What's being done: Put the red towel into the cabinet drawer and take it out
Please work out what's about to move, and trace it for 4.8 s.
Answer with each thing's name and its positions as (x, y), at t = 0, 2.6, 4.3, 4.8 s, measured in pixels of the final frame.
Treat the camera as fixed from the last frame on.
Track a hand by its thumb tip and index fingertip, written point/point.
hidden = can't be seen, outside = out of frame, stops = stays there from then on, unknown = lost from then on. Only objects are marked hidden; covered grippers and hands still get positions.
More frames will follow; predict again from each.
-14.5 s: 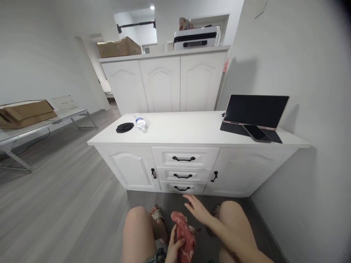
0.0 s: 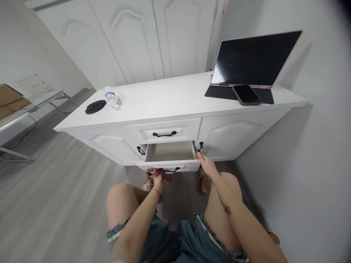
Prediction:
red patterned towel: (160, 174) hidden (159, 177) (161, 181)
white drawer with black handle: (169, 167) (169, 155) (167, 149) (167, 149)
right hand: (198, 153)/(194, 157) (170, 160)/(170, 160) unknown

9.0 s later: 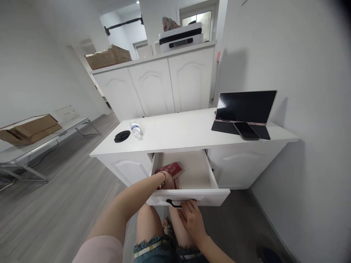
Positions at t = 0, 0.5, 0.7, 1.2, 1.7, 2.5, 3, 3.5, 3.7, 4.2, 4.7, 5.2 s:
red patterned towel: hidden (174, 160) (179, 160) (193, 160) (196, 176) (181, 176) (171, 177) (171, 159) (174, 157) (185, 164) (187, 178) (189, 184)

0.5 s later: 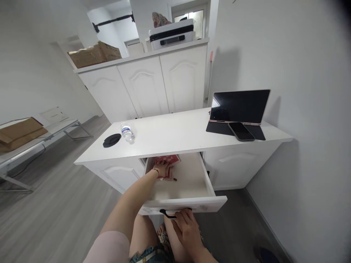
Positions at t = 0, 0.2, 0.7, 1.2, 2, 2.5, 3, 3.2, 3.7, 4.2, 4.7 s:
red patterned towel: (168, 164) (174, 164) (188, 163) (192, 180) (175, 182) (165, 183) (165, 163) (168, 160) (180, 168) (182, 183) (184, 190)

